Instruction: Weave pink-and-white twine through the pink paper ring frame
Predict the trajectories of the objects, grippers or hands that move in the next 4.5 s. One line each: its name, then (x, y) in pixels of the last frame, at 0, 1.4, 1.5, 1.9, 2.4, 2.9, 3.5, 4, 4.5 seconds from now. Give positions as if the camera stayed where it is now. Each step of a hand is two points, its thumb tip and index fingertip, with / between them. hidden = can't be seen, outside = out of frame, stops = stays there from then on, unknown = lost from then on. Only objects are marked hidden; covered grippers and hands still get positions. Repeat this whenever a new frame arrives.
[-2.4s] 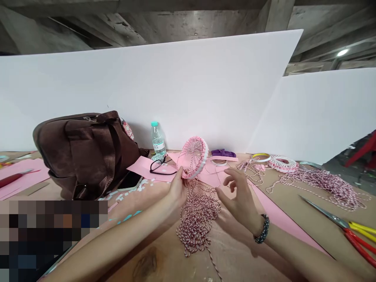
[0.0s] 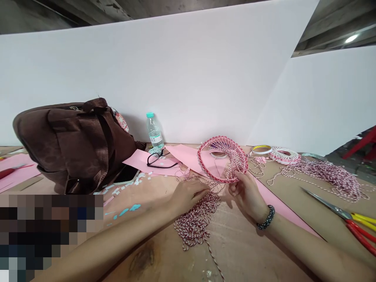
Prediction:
bundle of pink-and-white twine: (196, 215) (196, 216) (196, 216) (196, 222) (196, 216) (196, 223) (196, 217) (196, 224) (196, 217)
left hand: (208, 190)/(209, 190) (207, 190)/(201, 182) (207, 189)/(207, 185) (215, 210)/(209, 209) (206, 188)/(202, 185) (214, 212)/(207, 216) (208, 190)/(208, 190) (211, 208)/(204, 213) (205, 190)/(208, 192)

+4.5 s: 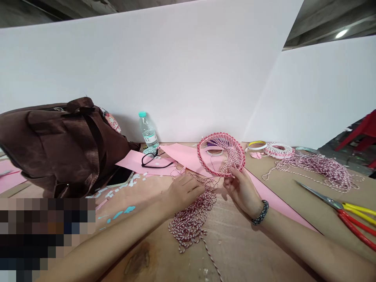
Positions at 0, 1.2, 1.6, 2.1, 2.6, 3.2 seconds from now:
bundle of pink-and-white twine: (192, 217) (191, 218) (190, 227) (191, 219) (190, 229) (191, 223)
left hand: (200, 189)/(203, 190) (204, 187)/(201, 182) (212, 212)/(213, 212) (205, 193)/(207, 186) (211, 214)/(205, 218) (207, 199)/(212, 200)

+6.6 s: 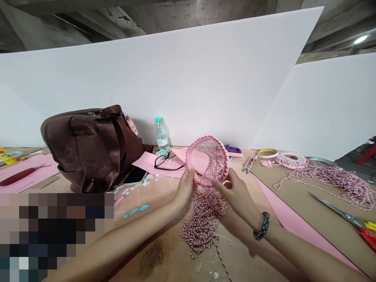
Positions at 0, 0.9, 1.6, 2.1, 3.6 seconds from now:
pink paper ring frame with woven twine: (207, 161) (233, 150) (227, 152) (227, 154) (218, 159)
right hand: (214, 178)/(220, 179) (241, 160)/(241, 163) (239, 163)/(237, 166) (238, 165)/(237, 168) (231, 174)/(229, 173)

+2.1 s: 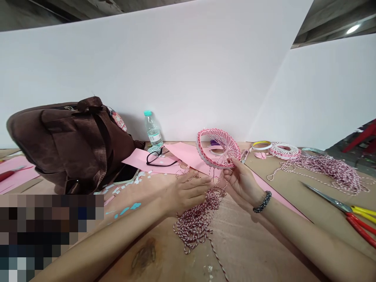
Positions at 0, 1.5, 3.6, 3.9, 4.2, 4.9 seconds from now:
pink paper ring frame with woven twine: (219, 148) (210, 154) hidden (169, 138) (192, 147) (218, 156)
bundle of pink-and-white twine: (197, 217) (197, 214) (193, 217) (208, 173) (205, 181) (209, 182)
left hand: (202, 197)/(204, 200) (200, 179)/(201, 181) unknown
right hand: (231, 158)/(229, 161) (223, 168)/(222, 167) (197, 235)/(196, 205) (217, 168)/(213, 170) (219, 178)/(221, 179) (232, 165)/(233, 177)

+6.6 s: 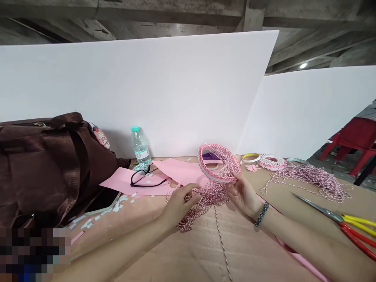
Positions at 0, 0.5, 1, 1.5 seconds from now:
bundle of pink-and-white twine: (203, 201) (201, 199) (211, 193) (206, 198)
left hand: (200, 195)/(200, 194) (207, 250)/(200, 249) (206, 216)/(208, 215) (199, 200)/(198, 201)

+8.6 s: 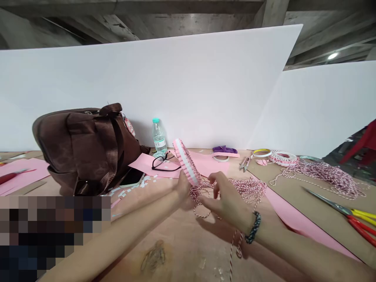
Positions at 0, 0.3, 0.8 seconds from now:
pink paper ring frame with woven twine: (187, 163) (207, 154) (234, 150)
bundle of pink-and-white twine: (241, 191) (241, 191) (231, 186)
left hand: (195, 165)/(197, 170) (195, 163)/(197, 168) (213, 183)/(215, 188)
right hand: (203, 193)/(209, 180) (213, 169)/(217, 170) (243, 161)/(245, 164)

